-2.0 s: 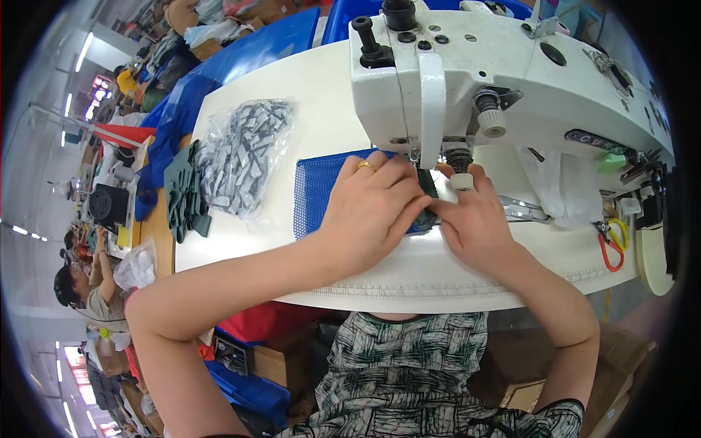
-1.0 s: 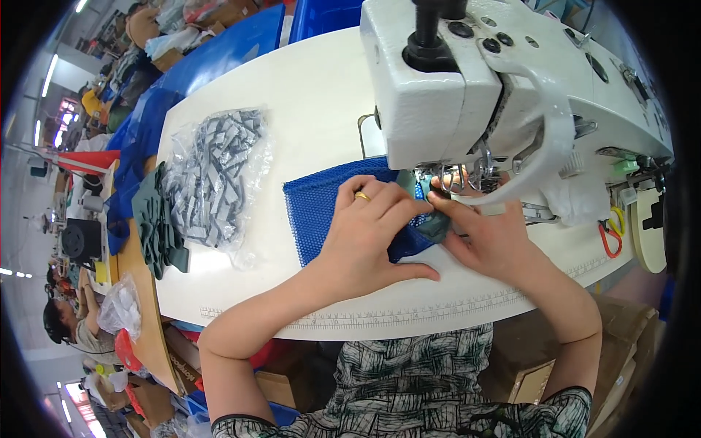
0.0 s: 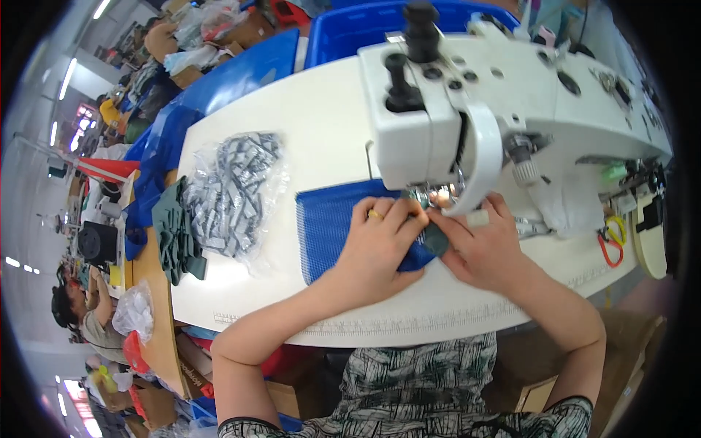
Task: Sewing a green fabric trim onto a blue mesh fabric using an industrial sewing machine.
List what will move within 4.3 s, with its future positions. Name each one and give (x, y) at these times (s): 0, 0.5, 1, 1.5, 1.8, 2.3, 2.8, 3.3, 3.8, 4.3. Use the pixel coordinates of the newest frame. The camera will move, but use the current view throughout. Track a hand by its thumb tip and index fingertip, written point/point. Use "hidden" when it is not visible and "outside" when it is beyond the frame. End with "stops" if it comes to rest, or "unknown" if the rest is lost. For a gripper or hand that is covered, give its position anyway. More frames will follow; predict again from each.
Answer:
blue mesh pouch with green trim: (361, 230) (362, 225) (360, 216) (365, 224) (363, 228) (363, 229) (363, 229) (363, 228) (365, 217) (362, 220)
left hand: (416, 268)/(422, 219) (415, 260)/(434, 232) (400, 238)/(419, 219) (396, 245)/(420, 233) (398, 251)/(422, 237) (395, 262)/(421, 231) (394, 262)/(424, 237) (406, 260)/(426, 231) (415, 258)/(398, 222) (390, 208)/(372, 218)
right hand: (448, 250)/(433, 221) (447, 240)/(439, 212) (449, 246)/(439, 226) (445, 247)/(437, 211) (446, 252)/(436, 219) (462, 242)/(444, 222) (458, 250)/(437, 230) (458, 234)/(442, 211) (462, 237)/(447, 228) (457, 237)/(437, 228)

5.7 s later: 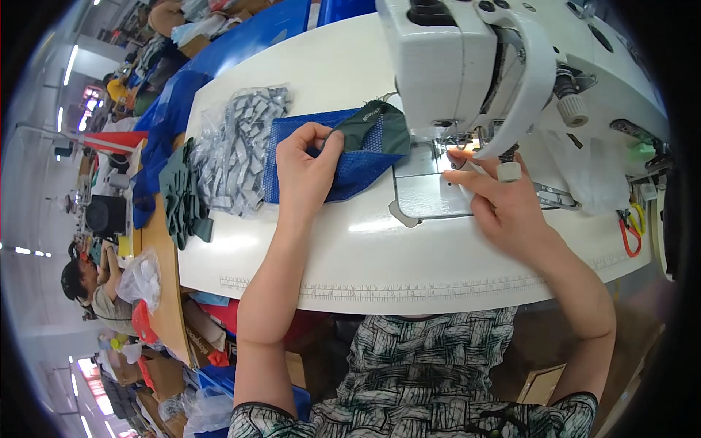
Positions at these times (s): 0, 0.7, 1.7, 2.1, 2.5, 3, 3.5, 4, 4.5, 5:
blue mesh pouch with green trim: (340, 155) (323, 166) (383, 216) (383, 236) (390, 252) (356, 321) (364, 375) (406, 380) (418, 362) (433, 372)
left hand: (335, 134)/(333, 144) (314, 138)/(316, 147) (400, 172)/(398, 158) (409, 209)/(401, 176) (412, 265)/(431, 179) (358, 298)/(347, 280) (363, 375)/(349, 334) (394, 355)/(400, 337) (420, 350)/(414, 333) (409, 357)/(414, 342)
right hand: (480, 198)/(450, 181) (484, 194)/(455, 176) (450, 216)/(445, 212) (454, 240)/(452, 203) (456, 226)/(464, 197) (367, 290)/(370, 261) (413, 374)/(411, 343) (456, 382)/(466, 354) (484, 358)/(485, 333) (498, 365)/(498, 348)

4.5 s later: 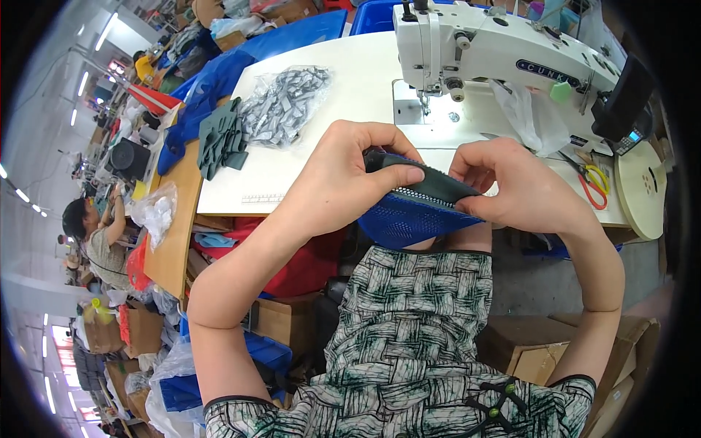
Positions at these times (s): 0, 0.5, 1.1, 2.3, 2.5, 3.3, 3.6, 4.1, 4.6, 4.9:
blue mesh pouch with green trim: (414, 208) (426, 216) (420, 222) (393, 208) (326, 112) (355, 144) (352, 147) (360, 160) (373, 166) (381, 170)
left hand: (414, 181)/(409, 173) (407, 182)/(410, 181) (410, 232)/(423, 192) (390, 194)/(398, 161) (291, 74)/(300, 46) (353, 191)/(334, 141) (356, 200)/(331, 151) (366, 140)/(364, 129) (362, 124)/(374, 123) (371, 192)/(387, 138)
right hand: (464, 209)/(461, 192) (478, 217)/(474, 206) (478, 198)/(468, 188) (422, 170)/(395, 151) (380, 52)/(305, 33) (392, 153)/(369, 139) (389, 157)/(370, 146) (387, 147)/(383, 116) (420, 144)/(413, 138) (428, 158)/(426, 148)

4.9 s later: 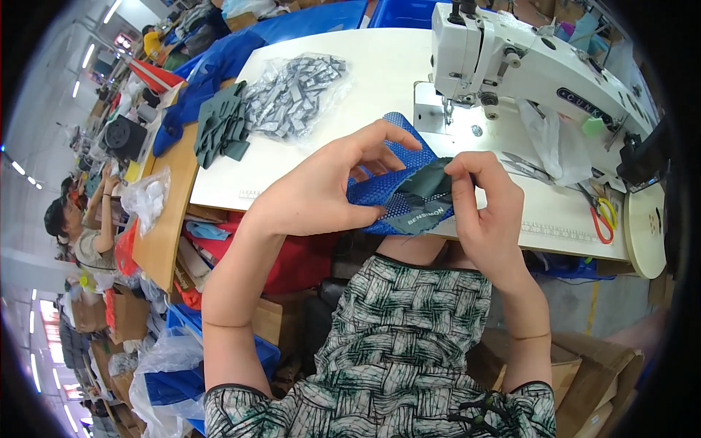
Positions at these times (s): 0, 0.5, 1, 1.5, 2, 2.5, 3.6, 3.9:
blue mesh pouch with green trim: (403, 186) (403, 188) (424, 199) (424, 196) (426, 189) (416, 189) (426, 179) (409, 180)
left hand: (389, 210)/(414, 150) (403, 156)/(398, 141) (414, 180)/(424, 154) (422, 177)/(426, 166) (428, 163)/(431, 164) (425, 169)/(432, 168) (419, 172)/(425, 153) (411, 175)/(428, 148)
right hand: (455, 178)/(456, 167) (436, 186)/(438, 162) (445, 171)/(453, 176) (453, 173)/(447, 184) (448, 172)/(458, 161) (459, 185)/(451, 163) (453, 163)/(453, 148) (456, 183)/(453, 180)

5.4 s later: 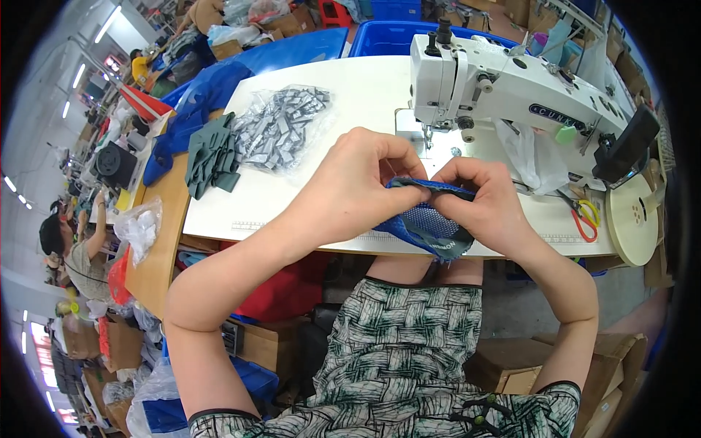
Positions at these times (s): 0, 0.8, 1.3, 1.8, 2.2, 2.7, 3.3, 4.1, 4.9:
blue mesh pouch with green trim: (422, 217) (358, 200) (392, 215) (394, 207) (387, 204) (385, 208) (375, 201) stops
left hand: (419, 196)/(416, 183) (383, 157)/(389, 151) (424, 182)/(420, 171) (427, 179)/(433, 175) (414, 202)/(409, 199) (401, 200)/(417, 182) (412, 182)/(418, 180) stops
right hand: (435, 198)/(431, 191) (389, 210)/(391, 194) (442, 206)/(436, 187) (439, 208)/(432, 188) (439, 211)/(432, 186) (445, 215)/(433, 190) (428, 207)/(437, 199) (430, 196)/(438, 192) (430, 199)/(435, 194)

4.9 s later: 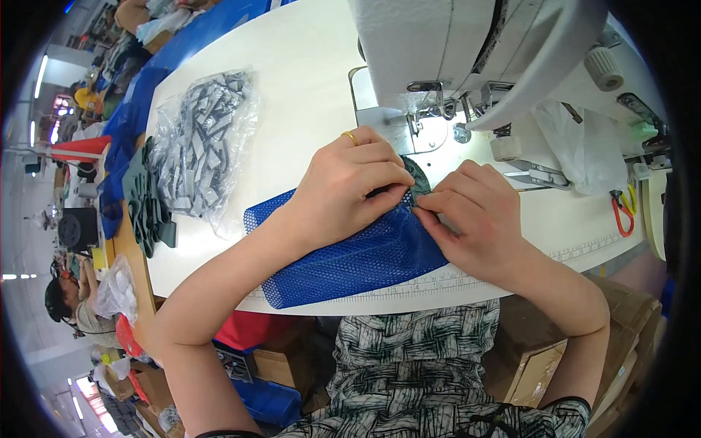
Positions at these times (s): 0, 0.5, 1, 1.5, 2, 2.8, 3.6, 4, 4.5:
blue mesh pouch with green trim: (348, 239) (343, 237) (343, 235) (344, 236) (340, 233) (338, 231) (338, 228) (357, 219) (356, 214)
left hand: (396, 191)/(404, 179) (390, 195)/(396, 186) (388, 189)/(395, 180) (390, 192)/(404, 183) (388, 192)/(400, 179) (391, 183)/(393, 169) (384, 177)/(394, 165) (403, 157)/(412, 143) (399, 159)/(403, 146)
right hand: (426, 213)/(433, 208) (431, 229)/(421, 212) (413, 209)/(428, 209) (425, 205)/(433, 204) (424, 212)/(425, 199) (421, 214)/(412, 198) (422, 216)/(407, 191) (454, 194)/(421, 171) (453, 199)/(419, 172)

